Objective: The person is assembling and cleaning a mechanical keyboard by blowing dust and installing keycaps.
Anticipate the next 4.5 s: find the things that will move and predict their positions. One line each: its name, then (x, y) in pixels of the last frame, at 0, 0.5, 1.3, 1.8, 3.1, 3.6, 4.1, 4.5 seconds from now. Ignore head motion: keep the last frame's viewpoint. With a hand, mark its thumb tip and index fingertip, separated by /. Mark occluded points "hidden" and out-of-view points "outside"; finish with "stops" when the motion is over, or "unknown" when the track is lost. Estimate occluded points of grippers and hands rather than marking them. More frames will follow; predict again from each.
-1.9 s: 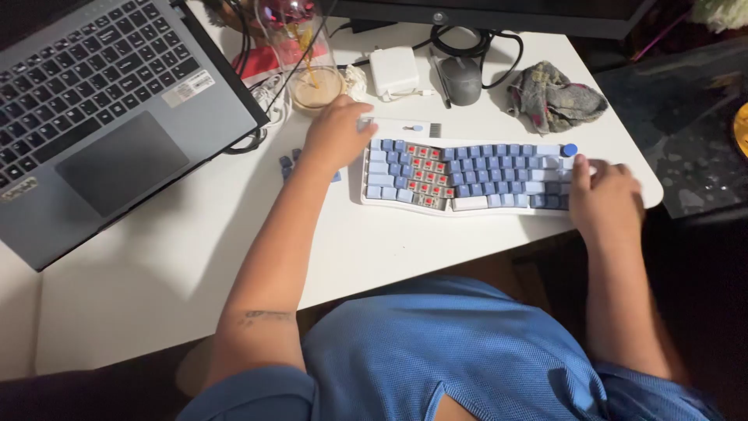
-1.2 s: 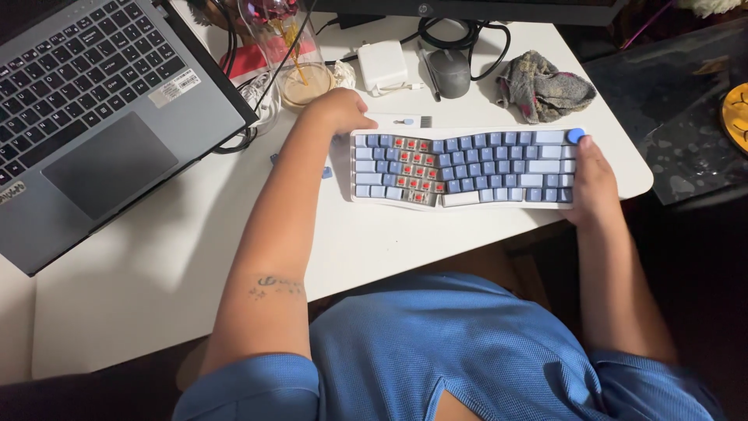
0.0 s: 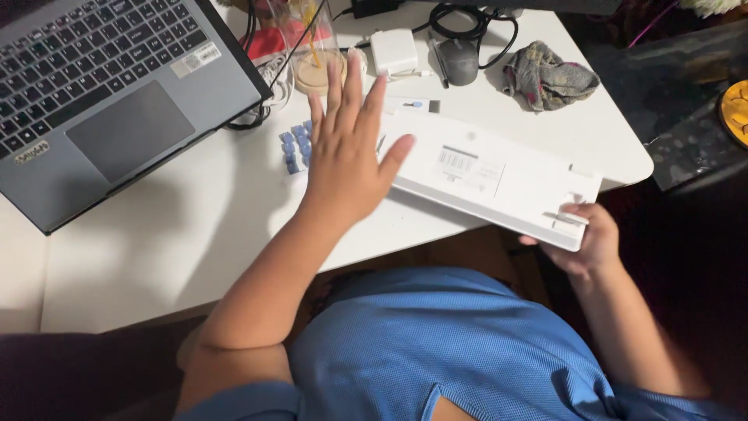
white mechanical keyboard with blue keycaps: (477, 175) (474, 185) (491, 162) (487, 149) (517, 165) (485, 164) (506, 166) (514, 163)
left hand: (404, 142)/(376, 92) (473, 179)/(449, 83) (432, 151)/(455, 133) (461, 123)/(466, 38) (350, 133)/(391, 154) (370, 166)/(388, 147) (430, 133)/(351, 40) (482, 239)/(472, 141)
right hand: (574, 206)/(543, 187) (569, 218)/(540, 177) (632, 176)/(557, 166) (603, 135)/(579, 139) (691, 203)/(676, 152) (678, 240)/(568, 163) (527, 188)/(500, 159) (526, 196)/(500, 165)

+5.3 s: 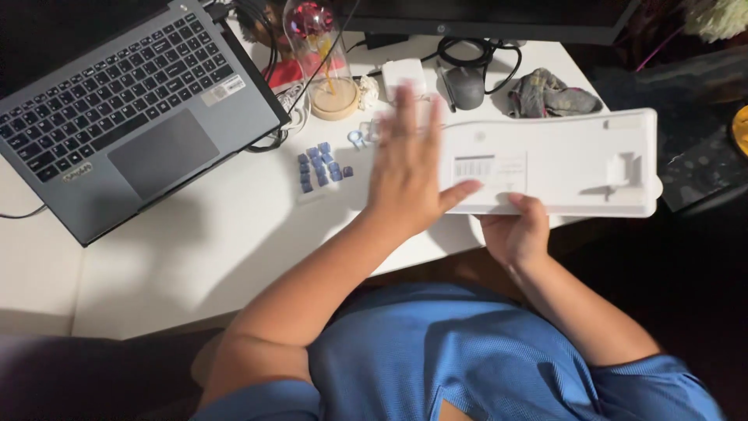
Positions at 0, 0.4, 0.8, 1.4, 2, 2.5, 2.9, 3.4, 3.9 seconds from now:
white mechanical keyboard with blue keycaps: (512, 165) (494, 158) (518, 90) (541, 148) (579, 150) (552, 160) (534, 171) (531, 184) (522, 184)
white keyboard cleaning brush: hidden hidden hidden hidden (399, 132) (402, 112) (433, 157) (424, 151) (417, 162)
left hand: (480, 184)/(428, 100) (476, 177)/(435, 86) (443, 143)/(436, 103) (459, 71)/(459, 49) (393, 146)/(396, 117) (396, 143)/(366, 106) (462, 167)/(451, 129) (443, 160)/(443, 126) (439, 170)/(437, 138)
right hand: (512, 199)/(495, 165) (498, 186)/(482, 153) (556, 164)/(519, 120) (539, 186)/(541, 147) (575, 181)/(585, 139) (536, 190)/(533, 168) (506, 201)/(513, 175) (497, 209)/(505, 188) (494, 210)/(503, 188)

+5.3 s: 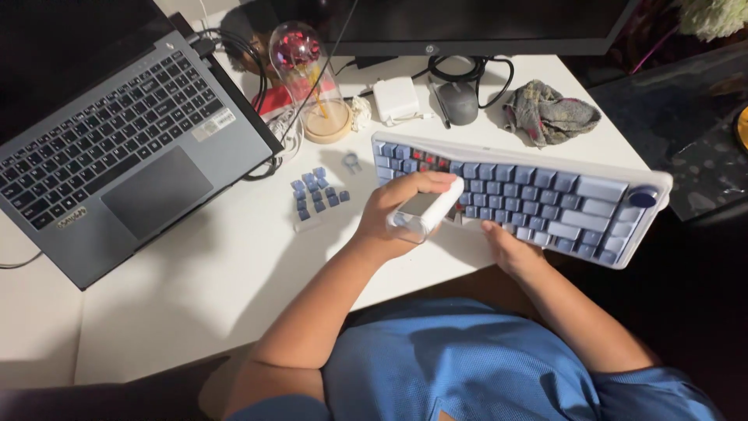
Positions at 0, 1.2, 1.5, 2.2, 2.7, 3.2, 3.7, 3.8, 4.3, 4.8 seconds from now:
white mechanical keyboard with blue keycaps: (511, 194) (505, 183) (501, 183) (508, 181) (499, 172) (501, 167) (519, 163) (530, 163) (496, 173) (513, 167)
white keyboard cleaning brush: (428, 207) (429, 232) (429, 233) (435, 235) (411, 204) (416, 212) (424, 226) (394, 202) (408, 193) (404, 183)
left hand: (436, 211)/(437, 183) (437, 246)/(435, 206) (435, 248)/(437, 210) (443, 248)/(442, 213) (427, 218)/(425, 190) (426, 223)/(429, 190) (431, 228)/(420, 202) (420, 216)/(411, 194) (424, 199)/(414, 174) (424, 192)/(411, 172)
right hand: (487, 225)/(491, 200) (490, 215)/(490, 191) (485, 216)/(486, 200) (485, 211)/(483, 192) (482, 203)/(485, 185) (492, 194)/(499, 163) (494, 200)/(505, 177) (502, 198)/(521, 165) (484, 199)/(495, 176) (494, 198)/(496, 177)

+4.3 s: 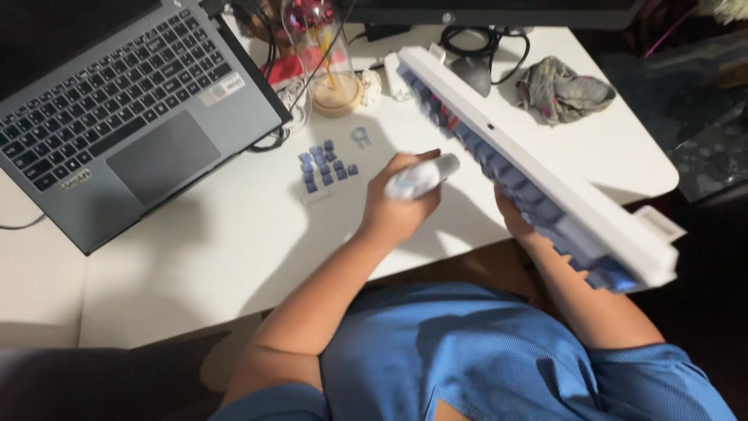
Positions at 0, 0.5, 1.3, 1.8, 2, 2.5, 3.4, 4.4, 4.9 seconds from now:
white mechanical keyboard with blue keycaps: (511, 160) (530, 155) (527, 158) (491, 173) (490, 173) (490, 179) (507, 169) (508, 158) (519, 175)
white keyboard cleaning brush: (421, 177) (417, 166) (420, 157) (356, 179) (355, 186) (368, 199) (444, 206) (422, 168) (399, 162)
left hand: (437, 184)/(428, 157) (438, 176)/(425, 155) (449, 167)/(429, 136) (391, 186)/(366, 153) (394, 195)/(370, 161) (406, 207)/(389, 176) (465, 213)/(458, 176) (427, 192)/(431, 159) (422, 176)/(408, 157)
right hand: (497, 188)/(509, 164) (508, 186)/(512, 164) (511, 191)/(493, 174) (511, 199)/(480, 178) (515, 200)/(482, 177) (518, 206)/(491, 182) (506, 200)/(497, 181) (492, 192)/(497, 170) (489, 203)/(500, 184)

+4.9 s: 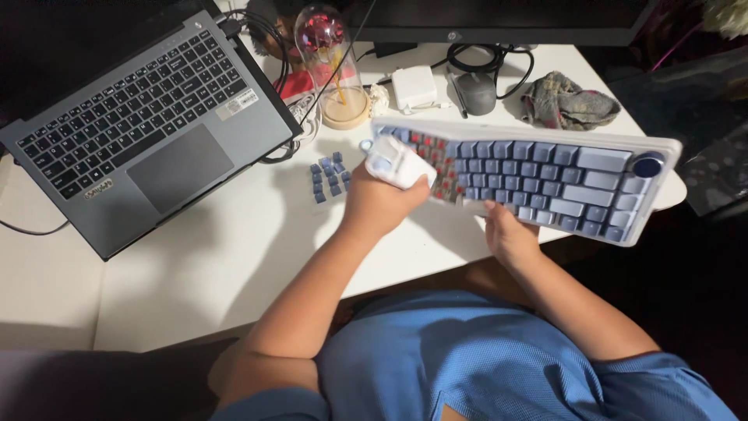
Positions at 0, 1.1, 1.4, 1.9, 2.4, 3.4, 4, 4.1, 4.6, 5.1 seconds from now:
white mechanical keyboard with blue keycaps: (518, 180) (537, 162) (540, 158) (533, 164) (530, 157) (523, 150) (533, 151) (537, 154) (522, 164) (522, 142)
white keyboard cleaning brush: (401, 164) (431, 211) (422, 200) (423, 200) (417, 226) (431, 243) (459, 250) (472, 247) (445, 217) (386, 190)
left hand: (423, 177)/(409, 159) (446, 215)/(436, 185) (450, 206)/(436, 176) (448, 206)/(440, 177) (439, 249)/(434, 217) (433, 260)/(431, 227) (455, 260)/(457, 235) (469, 267)/(464, 234) (462, 221)/(463, 205) (370, 182)/(391, 182)
right hand: (489, 207)/(500, 189) (502, 198)/(525, 163) (507, 196)/(532, 154) (499, 196)/(517, 168) (511, 192)/(519, 152) (525, 185)/(500, 153) (518, 187)/(514, 147) (513, 193)/(514, 158) (498, 197)/(502, 189) (525, 174)/(495, 162)

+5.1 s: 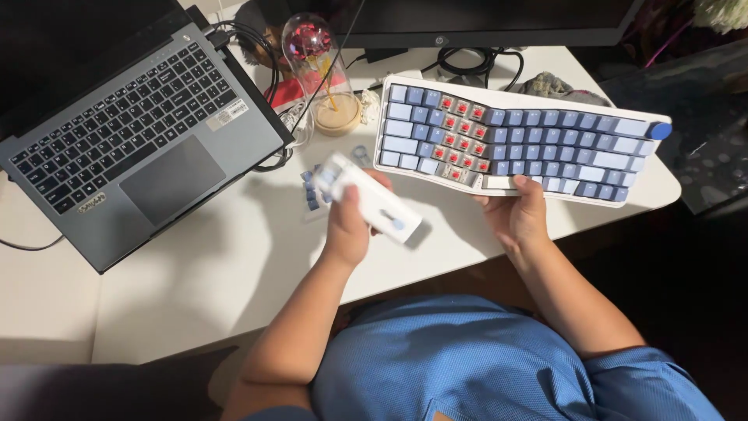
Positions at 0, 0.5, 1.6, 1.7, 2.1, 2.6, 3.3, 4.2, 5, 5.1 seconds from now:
white mechanical keyboard with blue keycaps: (514, 143) (518, 163) (541, 157) (550, 143) (600, 121) (539, 155) (452, 188) (483, 178) (488, 215) (482, 216)
white keyboard cleaning brush: (372, 200) (433, 229) (330, 173) (337, 182) (416, 174) (414, 157) stops
left hand: (362, 189)/(384, 188) (451, 225)/(428, 199) (371, 169)/(350, 146) (376, 182)/(358, 156) (407, 185)/(435, 165) (349, 139)/(414, 151) (351, 200)/(352, 179) (356, 172)/(357, 154) (467, 266)/(443, 180) (466, 268)/(444, 180)
right hand: (518, 175)/(488, 164) (496, 195)/(501, 163) (521, 194)/(526, 160) (539, 187)/(557, 155) (582, 161)/(595, 116) (523, 183)/(514, 132) (659, 149)/(559, 139) (635, 192)/(630, 144) (586, 244)/(561, 215) (572, 246)/(559, 209)

